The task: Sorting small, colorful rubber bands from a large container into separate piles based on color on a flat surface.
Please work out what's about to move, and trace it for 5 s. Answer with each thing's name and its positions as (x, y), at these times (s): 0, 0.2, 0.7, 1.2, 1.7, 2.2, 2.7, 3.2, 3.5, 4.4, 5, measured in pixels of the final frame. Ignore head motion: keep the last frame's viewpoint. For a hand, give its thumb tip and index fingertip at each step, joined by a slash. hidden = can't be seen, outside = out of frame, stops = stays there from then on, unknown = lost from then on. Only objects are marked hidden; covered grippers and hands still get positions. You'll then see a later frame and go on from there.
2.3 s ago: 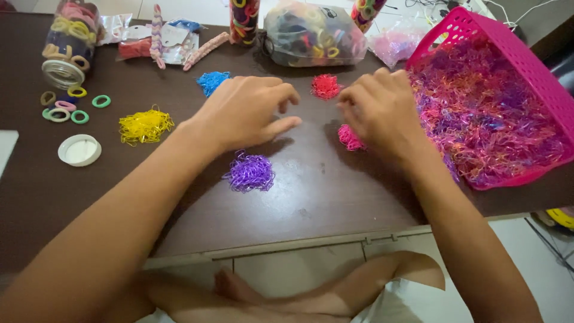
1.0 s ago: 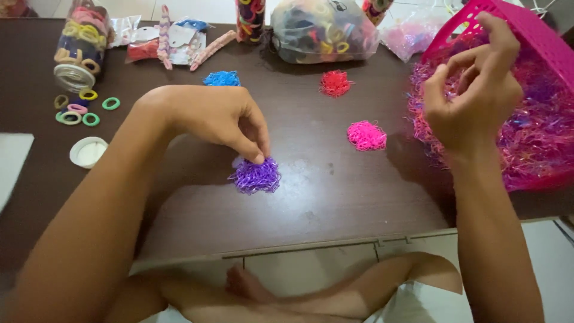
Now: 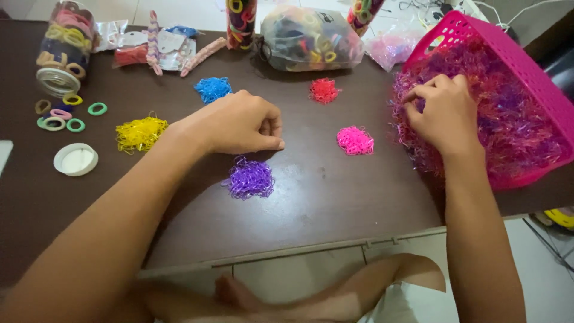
small yellow rubber band: hidden hidden (325, 132) (311, 133) (175, 97) hidden hidden hidden hidden hidden hidden
small blue rubber band: hidden hidden hidden hidden hidden hidden hidden (353, 100) (325, 132) hidden hidden
left hand: (281, 147)/(269, 145) (282, 147)/(270, 145) (321, 136)/(318, 133) (306, 133)/(301, 127) (153, 93)/(147, 108) (280, 144)/(252, 142) (279, 144)/(252, 141) (295, 139)/(291, 121) (319, 134)/(315, 129) (237, 76)/(228, 48) (258, 104)/(241, 82)
right hand: (409, 103)/(407, 100) (408, 93)/(410, 92) (330, 132)/(328, 132) (335, 123)/(330, 127) (420, 70)/(411, 69) (390, 96)/(395, 89) (393, 90)/(397, 88) (358, 100)/(355, 100) (327, 133)/(330, 128) (416, 80)/(409, 76) (388, 92)/(385, 88)

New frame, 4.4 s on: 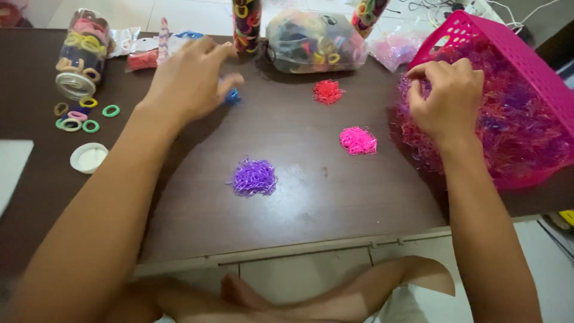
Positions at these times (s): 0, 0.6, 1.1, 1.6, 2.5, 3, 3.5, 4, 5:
left hand: (241, 77)/(232, 51) (261, 104)/(245, 83) (270, 110)/(255, 81) stops
right hand: (417, 79)/(411, 75) (391, 91)/(389, 88) (380, 86)/(376, 85) (366, 85)/(363, 83) (401, 85)/(394, 87) (409, 84)/(399, 82) (390, 88)/(379, 84) (413, 86)/(391, 79) (413, 91)/(404, 89)

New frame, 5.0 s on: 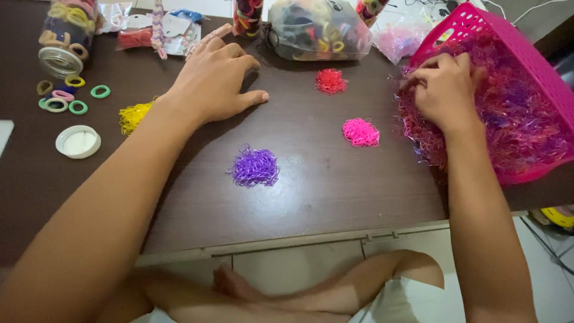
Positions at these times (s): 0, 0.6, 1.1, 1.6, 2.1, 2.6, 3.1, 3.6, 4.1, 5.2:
right hand: (417, 84)/(407, 82) (400, 82)/(403, 78) (414, 80)/(403, 70) (413, 80)/(401, 84) (394, 82)/(397, 83) (395, 83)/(396, 92) (392, 87)/(395, 94) (392, 83)/(390, 84) (377, 96)/(380, 96) (414, 86)/(396, 76)

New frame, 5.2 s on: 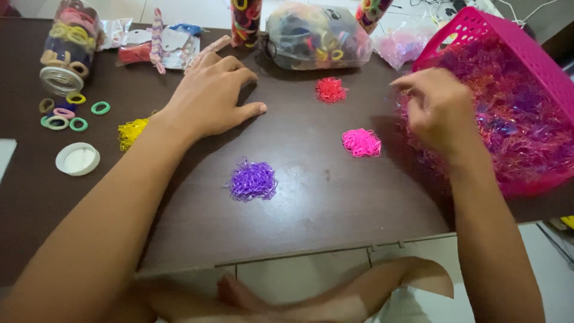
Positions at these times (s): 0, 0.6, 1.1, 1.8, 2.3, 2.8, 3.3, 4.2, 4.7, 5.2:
small purple rubber band: hidden hidden hidden (390, 75) (328, 126) (264, 161) hidden hidden hidden hidden
left hand: (266, 109)/(254, 82) (264, 109)/(252, 78) (263, 109)/(253, 77) (269, 107)/(264, 71) (326, 134)/(326, 130) (261, 158)/(256, 157) (283, 161)/(274, 162) (284, 151)/(273, 152) (284, 152)/(274, 152) (302, 131)/(303, 107)
right hand: (414, 94)/(395, 85) (389, 92)/(387, 85) (388, 92)/(394, 91) (393, 76)/(396, 76) (330, 113)/(338, 122) (412, 64)/(412, 59) (421, 93)/(412, 92) (403, 95)/(405, 93) (406, 88)/(411, 88) (362, 102)/(358, 104)

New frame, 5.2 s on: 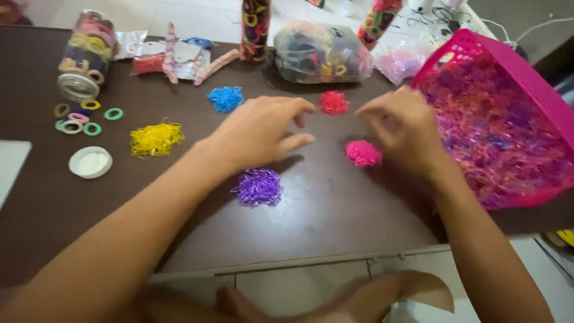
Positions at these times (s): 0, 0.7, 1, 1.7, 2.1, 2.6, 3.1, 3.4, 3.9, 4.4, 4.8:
small yellow rubber band: (357, 113) (308, 136) (166, 103) hidden hidden hidden hidden hidden hidden hidden hidden
small blue rubber band: hidden hidden hidden hidden (385, 111) (332, 135) (226, 76) (228, 83) hidden hidden hidden
left hand: (308, 138)/(309, 116) (306, 138)/(298, 136) (152, 101)/(133, 116) (299, 148)/(285, 137) (296, 143)/(285, 139) (329, 135)/(330, 135) (219, 73)/(220, 77) (221, 78)/(220, 79) (287, 131)/(281, 122) (285, 138)/(276, 131) (284, 137)/(275, 131)
right hand: (365, 113)/(361, 115) (330, 140)/(329, 138) (365, 102)/(366, 103) (409, 98)/(405, 92) (390, 114)/(395, 108) (333, 132)/(334, 130) (389, 93)/(390, 90) (417, 86)/(413, 85) (419, 101)/(412, 97) (399, 95)/(390, 94) (395, 101)/(400, 96)

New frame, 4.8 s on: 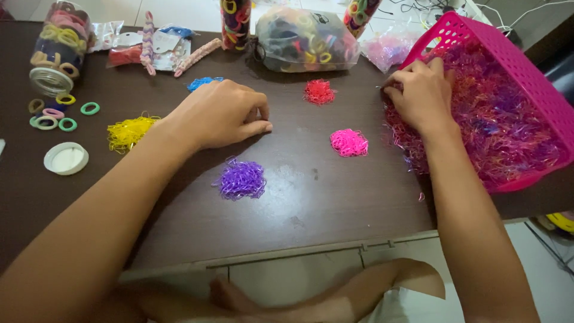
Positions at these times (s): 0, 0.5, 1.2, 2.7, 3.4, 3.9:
small red rubber band: hidden (383, 79) (349, 94) hidden hidden hidden
right hand: (383, 89)/(388, 84) (385, 81)/(385, 79) (353, 96)/(349, 92) (418, 88)/(404, 86) (414, 105)/(399, 101) (393, 108)/(392, 107)

